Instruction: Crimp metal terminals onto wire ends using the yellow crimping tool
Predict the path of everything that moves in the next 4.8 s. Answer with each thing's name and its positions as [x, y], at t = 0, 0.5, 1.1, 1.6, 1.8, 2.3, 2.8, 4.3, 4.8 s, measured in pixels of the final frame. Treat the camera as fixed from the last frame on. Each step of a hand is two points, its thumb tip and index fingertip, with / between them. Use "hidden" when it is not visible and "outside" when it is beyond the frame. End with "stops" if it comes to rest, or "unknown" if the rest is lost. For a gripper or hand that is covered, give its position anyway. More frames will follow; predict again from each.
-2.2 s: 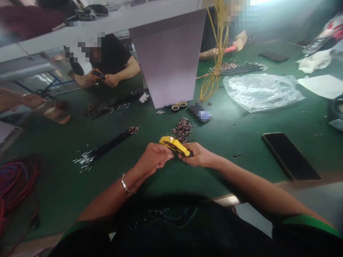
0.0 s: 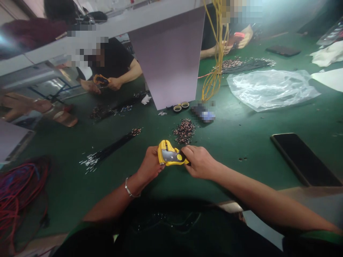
yellow and black crimping tool: [173, 155] [172, 155] [173, 154] [185, 135] [181, 140] [188, 135] [187, 138] [192, 133] [189, 139]
left hand: [172, 158]/[166, 162] [172, 158]/[166, 162] [172, 161]/[169, 164] [171, 152]/[172, 152] [168, 148]/[169, 147] [167, 145]/[167, 145] [172, 149]/[173, 148] [174, 153]/[178, 156] [163, 144]/[168, 147]
right hand: [188, 162]/[182, 157] [188, 162]/[182, 158] [189, 160]/[184, 156] [189, 151]/[187, 147] [185, 153]/[186, 147] [191, 152]/[183, 144] [188, 155]/[182, 146] [192, 154]/[183, 144] [188, 159]/[179, 145]

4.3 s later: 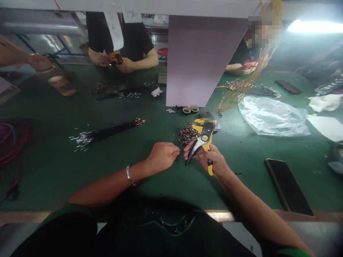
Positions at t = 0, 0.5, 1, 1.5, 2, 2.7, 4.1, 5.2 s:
yellow and black crimping tool: [205, 137] [198, 143] [187, 146] [184, 148] [182, 152] [183, 153] [180, 150] [193, 140]
left hand: [178, 152]/[180, 156] [171, 141]/[175, 145] [172, 145]/[176, 151] [176, 150]/[179, 153] [181, 157]/[177, 159] [183, 160]/[177, 164] [181, 153]/[179, 158] [175, 141]/[176, 141]
right hand: [199, 157]/[193, 146] [193, 161]/[186, 146] [184, 167]/[179, 151] [188, 165]/[183, 149] [189, 164]/[188, 145] [191, 165]/[190, 147] [190, 163]/[188, 155] [192, 160]/[187, 148]

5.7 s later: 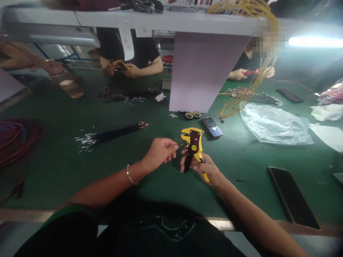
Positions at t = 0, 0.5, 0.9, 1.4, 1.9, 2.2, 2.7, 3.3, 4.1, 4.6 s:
yellow and black crimping tool: [195, 146] [194, 147] [192, 149] [192, 150] [191, 150] [191, 151] [190, 154] [191, 155] stops
short thin wire piece: [178, 146] [174, 141] [173, 139] [177, 144] [174, 136] [174, 138] [175, 140] stops
left hand: [177, 147]/[179, 149] [173, 142]/[175, 145] [170, 141]/[172, 145] [173, 146]/[176, 152] [171, 139]/[176, 137] [171, 140]/[175, 139] [173, 142]/[176, 141] stops
right hand: [194, 169]/[185, 153] [194, 171]/[184, 155] [193, 173]/[182, 156] [192, 173]/[182, 156] [192, 173]/[182, 156] [192, 174]/[181, 157] [191, 178]/[180, 160] [192, 179]/[181, 161] [190, 179]/[181, 164] [189, 178]/[186, 170]

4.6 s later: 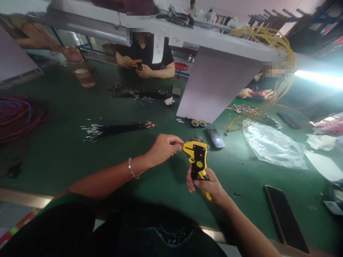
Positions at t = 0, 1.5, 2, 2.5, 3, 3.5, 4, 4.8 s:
yellow and black crimping tool: [199, 163] [193, 172] [188, 161] [197, 162] [200, 162] [201, 163] stops
left hand: [182, 148]/[185, 146] [207, 197]/[200, 181] [202, 177]/[196, 178] [198, 179]/[195, 177] [184, 142]/[184, 148] [185, 147]/[184, 148] [184, 149]/[185, 148] [184, 151]/[185, 149]

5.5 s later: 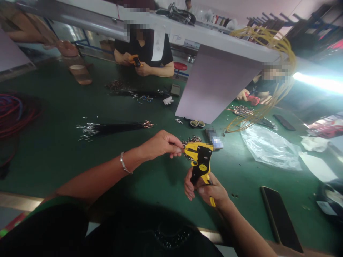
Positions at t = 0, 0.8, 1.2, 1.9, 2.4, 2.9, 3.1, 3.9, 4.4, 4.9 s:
yellow and black crimping tool: [203, 166] [202, 167] [201, 165] [200, 162] [193, 168] [193, 169] [193, 168] [197, 161] [196, 163] [203, 155]
left hand: [181, 152]/[183, 151] [179, 151]/[182, 152] [180, 151]/[182, 151] [185, 153]/[187, 148] [206, 196]/[200, 178] [201, 185]/[201, 175] [201, 184]/[202, 176] [186, 169]/[187, 161] [182, 149]/[183, 148] [179, 144]/[180, 144]
right hand: [199, 192]/[191, 179] [196, 191]/[191, 180] [193, 190]/[191, 181] [191, 183]/[191, 175] [186, 183]/[185, 177] [183, 184]/[183, 180] [182, 183]/[183, 179] [188, 182]/[190, 176] [191, 186]/[190, 177] [197, 175]/[194, 163]

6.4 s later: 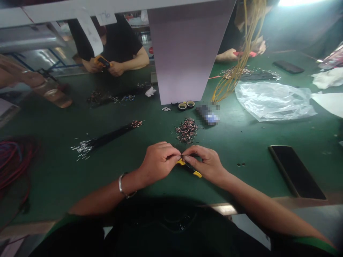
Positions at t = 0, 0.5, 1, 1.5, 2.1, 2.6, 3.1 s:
yellow and black crimping tool: [188, 166] [188, 166] [188, 166] [188, 166] [188, 166] [173, 158] [187, 141]
short thin wire piece: [182, 156] [182, 155] [181, 155] [183, 156] [182, 154] [160, 143] [158, 138]
left hand: [179, 154]/[181, 159] [179, 156]/[181, 159] [177, 158]/[178, 161] [182, 160]/[179, 159] [182, 156]/[180, 157] [159, 145]/[160, 146] [158, 141]/[158, 142]
right hand: [185, 157]/[183, 158] [184, 159]/[185, 159] [184, 157]/[186, 157] [187, 157]/[188, 157] [187, 149]/[188, 152] [180, 167]/[180, 158] [189, 146]/[184, 144]

